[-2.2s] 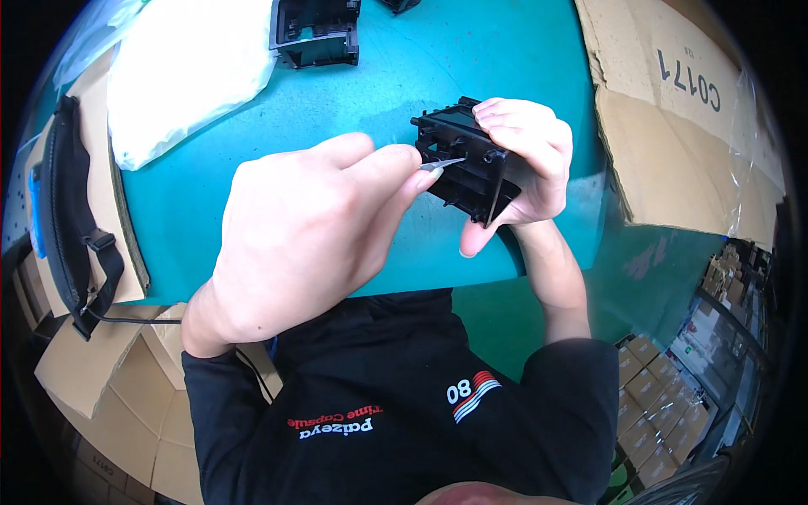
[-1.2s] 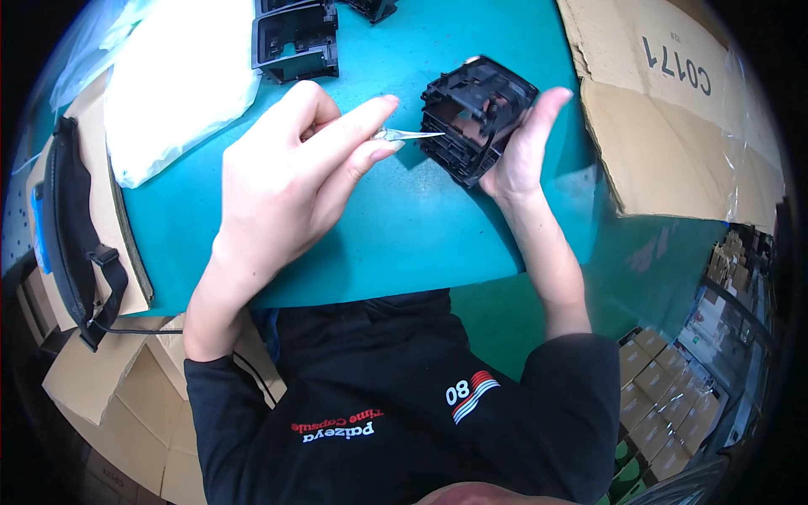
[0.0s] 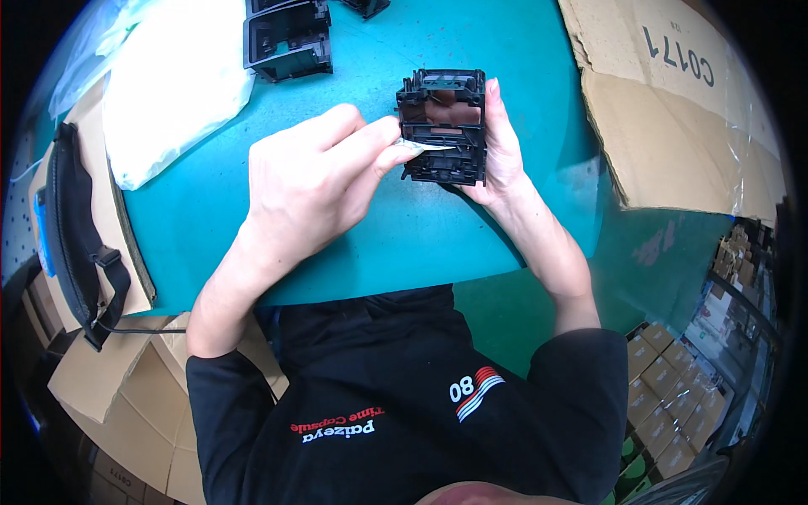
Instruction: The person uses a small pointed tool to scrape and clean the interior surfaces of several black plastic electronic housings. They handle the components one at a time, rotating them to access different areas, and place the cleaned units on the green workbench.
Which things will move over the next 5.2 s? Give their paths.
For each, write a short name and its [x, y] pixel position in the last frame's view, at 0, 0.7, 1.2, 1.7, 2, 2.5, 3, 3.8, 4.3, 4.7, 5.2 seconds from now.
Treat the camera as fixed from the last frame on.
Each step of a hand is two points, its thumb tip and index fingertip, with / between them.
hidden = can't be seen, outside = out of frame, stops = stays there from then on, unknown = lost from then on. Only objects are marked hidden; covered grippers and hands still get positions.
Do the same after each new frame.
small pointed scraping knife: [410, 145] [413, 144] [352, 141] [342, 196] [368, 208] [373, 209] [368, 205] [339, 194] [331, 161] [382, 87] [330, 123]
black plastic housing: [443, 128] [444, 125] [444, 98] [446, 146] [442, 150] [440, 147] [439, 158] [410, 116] [348, 115] [381, 36] [377, 18]
black plastic housing: [365, 6] [365, 6] [365, 6] [365, 6] [365, 6] [365, 6] [365, 6] [365, 6] [365, 6] outside [439, 103]
left hand: [394, 147]/[389, 126] [391, 144]/[388, 125] [400, 159]/[386, 74] [402, 185]/[372, 78] [380, 185]/[409, 142] [370, 180]/[409, 136] [375, 184]/[391, 138] [364, 168]/[372, 117] [334, 155]/[320, 134] [361, 70]/[366, 43] [345, 91]/[343, 71]
right hand: [495, 66]/[408, 82] [495, 67]/[404, 79] [412, 139]/[447, 37] [428, 186]/[465, 80] [430, 177]/[467, 88] [426, 178]/[463, 88] [425, 170]/[460, 100] [413, 165]/[444, 72] [422, 1]/outside outside [458, 83]/[446, 76]

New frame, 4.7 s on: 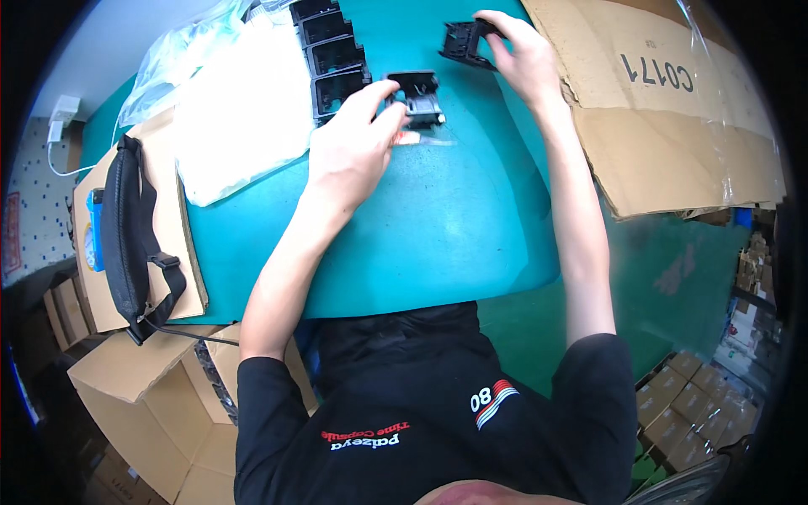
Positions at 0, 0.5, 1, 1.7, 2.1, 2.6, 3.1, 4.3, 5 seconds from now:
small pointed scraping knife: [415, 139] [379, 166] [402, 148] [417, 178] [418, 180] [419, 168] [425, 175] [420, 160] [417, 138]
black plastic housing: [470, 43] [459, 150] [448, 132] [458, 152] stops
left hand: [399, 126]/[402, 105] [389, 142]/[387, 126] [390, 154]/[393, 128] [403, 183]/[405, 162] [411, 188]/[406, 174] [413, 175]/[399, 175] [416, 182]/[403, 181] [412, 164]/[399, 161] [411, 142]/[396, 141]
right hand: [490, 41]/[482, 18] [472, 134]/[463, 129] [446, 177]/[439, 104] [428, 188]/[440, 131] [428, 187]/[442, 132] [428, 190]/[442, 132] [428, 188]/[442, 132] [426, 187]/[450, 130] [426, 188]/[450, 132]

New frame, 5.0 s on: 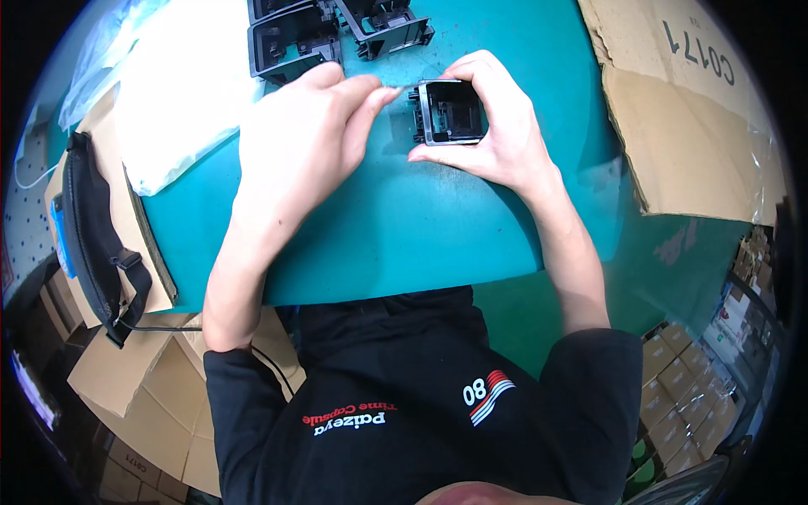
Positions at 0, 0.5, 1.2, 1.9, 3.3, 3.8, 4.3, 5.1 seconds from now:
small pointed scraping knife: [399, 88] [379, 93] [416, 115] [426, 131] [410, 165] [412, 171] [417, 161] [424, 146]
black plastic housing: [448, 112] [449, 121] [450, 154] [453, 161] [451, 156] [450, 157] [452, 150] [472, 122]
left hand: [390, 95]/[370, 92] [371, 101]/[380, 78] [398, 126]/[418, 99] [394, 143]/[412, 119] [383, 180]/[382, 173] [387, 186]/[386, 179] [381, 178]/[375, 161] [403, 155]/[407, 116]
right hand: [411, 153]/[445, 82] [431, 160]/[444, 64] [497, 186]/[445, 79] [489, 194]/[439, 90] [433, 237]/[476, 123] [428, 231]/[460, 132] [427, 216]/[448, 125] [539, 65]/[441, 71]

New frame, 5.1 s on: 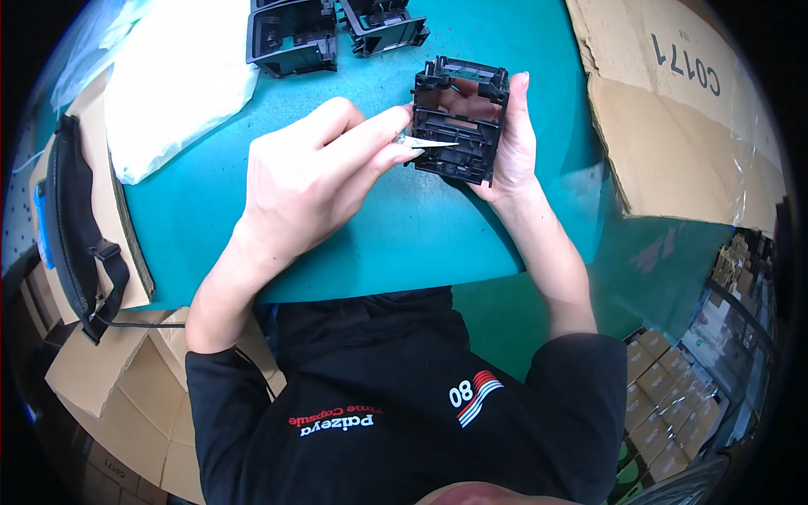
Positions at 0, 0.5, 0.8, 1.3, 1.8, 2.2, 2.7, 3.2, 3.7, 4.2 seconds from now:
small pointed scraping knife: [412, 141] [411, 148] [413, 152] [415, 147] [377, 164] [347, 202] [377, 213] [370, 209] [361, 219] [376, 215]
black plastic housing: [460, 121] [453, 129] [449, 132] [451, 131] [428, 140] [455, 148] [442, 157] [440, 158] [447, 161] [439, 163]
left hand: [390, 150]/[397, 111] [390, 153]/[391, 123] [391, 158]/[387, 130] [395, 153]/[391, 124] [409, 185]/[406, 85] [396, 190]/[399, 113] [357, 181]/[419, 142] [370, 185]/[402, 137] [366, 183]/[395, 148] [359, 186]/[415, 144]
right hand: [529, 68]/[431, 71] [518, 67]/[411, 80] [507, 67]/[408, 84] [515, 68]/[412, 70] [395, 179]/[435, 58] [436, 187]/[480, 77] [430, 181]/[464, 91] [427, 175]/[459, 95] [434, 183]/[473, 95] [427, 180]/[463, 101]

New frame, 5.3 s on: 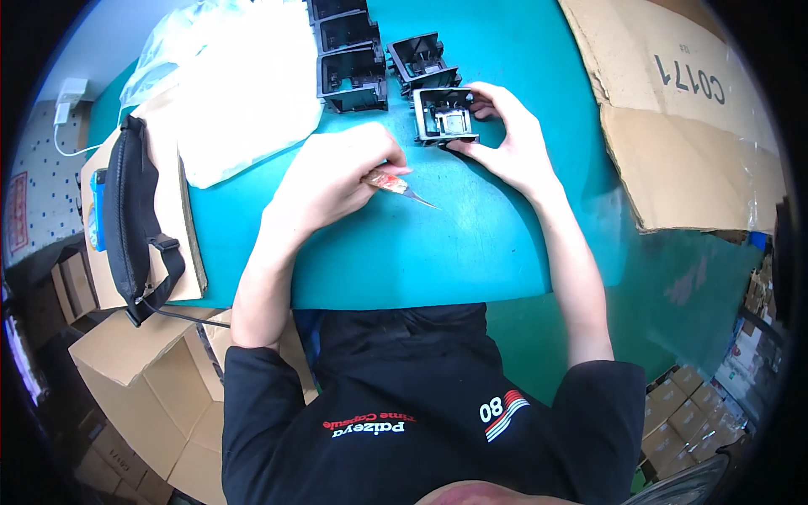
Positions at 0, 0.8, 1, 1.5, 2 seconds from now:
small pointed scraping knife: [400, 188] [418, 169] [424, 169] [412, 151] [416, 163]
black plastic housing: [444, 116] [432, 58] [422, 64] stops
left hand: [396, 176]/[394, 161] [408, 167]/[406, 163] [412, 166]/[406, 161] [412, 154]/[390, 143] [413, 158]/[400, 139]
right hand: [450, 144]/[464, 84] [431, 85]/[459, 26] [440, 108]/[456, 66] outside [378, 495]/outside

